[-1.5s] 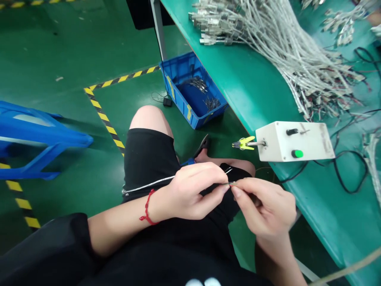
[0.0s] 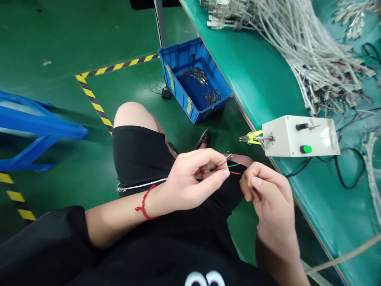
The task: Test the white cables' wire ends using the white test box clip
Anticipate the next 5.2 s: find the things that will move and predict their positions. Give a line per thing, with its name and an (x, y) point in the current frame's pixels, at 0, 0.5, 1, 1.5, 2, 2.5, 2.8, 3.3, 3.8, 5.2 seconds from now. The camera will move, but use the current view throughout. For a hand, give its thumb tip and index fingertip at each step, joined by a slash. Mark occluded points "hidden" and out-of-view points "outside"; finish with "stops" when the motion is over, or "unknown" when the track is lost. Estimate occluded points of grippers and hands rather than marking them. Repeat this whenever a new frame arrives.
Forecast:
left hand: (230, 175)/(225, 177) (236, 178)/(227, 175) (236, 179)/(228, 175) (238, 176)/(232, 170) (231, 172)/(231, 168) (230, 176)/(233, 171) (230, 176)/(231, 172) (237, 182)/(237, 177) (237, 181)/(233, 176) (236, 190)/(239, 191)
right hand: (250, 178)/(249, 190) (241, 177)/(241, 172) (240, 174)/(239, 178) (234, 169)/(233, 168) (235, 171)/(235, 171) (234, 170)/(236, 167) (234, 170)/(236, 167) (241, 170)/(244, 170) (237, 169)/(237, 165) (239, 175)/(239, 180)

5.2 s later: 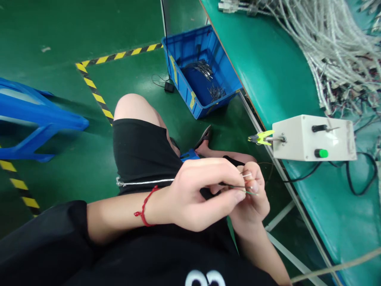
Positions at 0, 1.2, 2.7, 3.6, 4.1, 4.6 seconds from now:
white cable with colored wire ends: (171, 180) (174, 177) (177, 178) (170, 183) (169, 181) (166, 175)
left hand: (246, 198)/(250, 200) (243, 203)/(249, 208) (242, 210)/(251, 220) (245, 195)/(239, 192) (241, 187)/(242, 192) (228, 165)/(229, 170)
right hand: (250, 180)/(247, 185) (252, 189)/(251, 183) (242, 191)/(250, 197) (245, 182)/(244, 182) (242, 173)/(243, 174) (234, 158)/(231, 155)

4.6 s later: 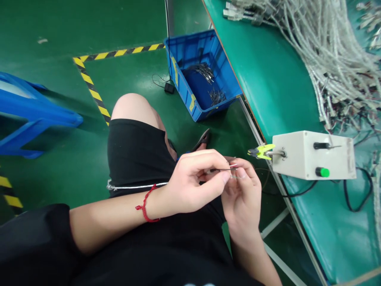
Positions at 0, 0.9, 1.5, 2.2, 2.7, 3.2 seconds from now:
white cable with colored wire ends: (166, 184) (165, 179) (169, 177) stops
right hand: (237, 168)/(234, 165) (275, 178)/(254, 173) (268, 177)/(253, 177) (258, 201)/(255, 201) (298, 211)/(328, 202) (301, 213)/(324, 201)

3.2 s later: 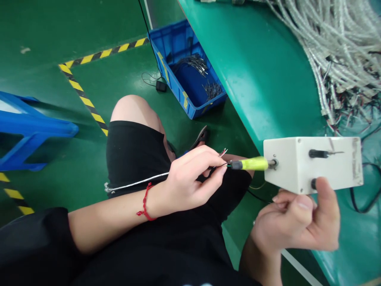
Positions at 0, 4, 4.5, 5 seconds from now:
white cable with colored wire ends: (167, 173) hidden hidden (293, 47)
left hand: (223, 169)/(227, 171) (238, 192)/(241, 194) unknown

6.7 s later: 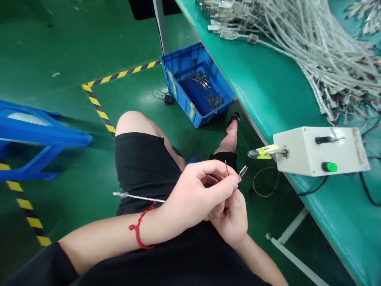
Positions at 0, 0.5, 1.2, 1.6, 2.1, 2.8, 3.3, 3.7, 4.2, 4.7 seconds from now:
left hand: (241, 179)/(237, 188) (241, 175)/(236, 190) (236, 175)/(235, 183) (232, 176)/(231, 182) (231, 173)/(231, 180) (237, 174)/(229, 177) (239, 171)/(228, 182) (239, 170)/(230, 182) (242, 175)/(230, 181) (242, 174)/(228, 180)
right hand: (235, 187)/(220, 217) (237, 189)/(222, 215) (236, 189)/(223, 216) (234, 188)/(222, 218) (234, 186)/(220, 216) (228, 183)/(215, 210) (230, 187)/(212, 210) (231, 187)/(213, 213) stops

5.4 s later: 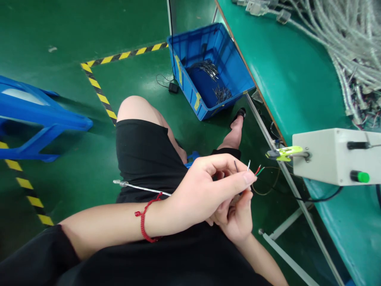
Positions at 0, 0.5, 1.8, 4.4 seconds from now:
left hand: (260, 174)/(251, 185) (258, 173)/(251, 184) (259, 172)/(263, 170) (254, 182)/(240, 179)
right hand: (250, 190)/(223, 222) (249, 188)/(221, 221) (248, 189)/(222, 218) (223, 186)/(218, 194)

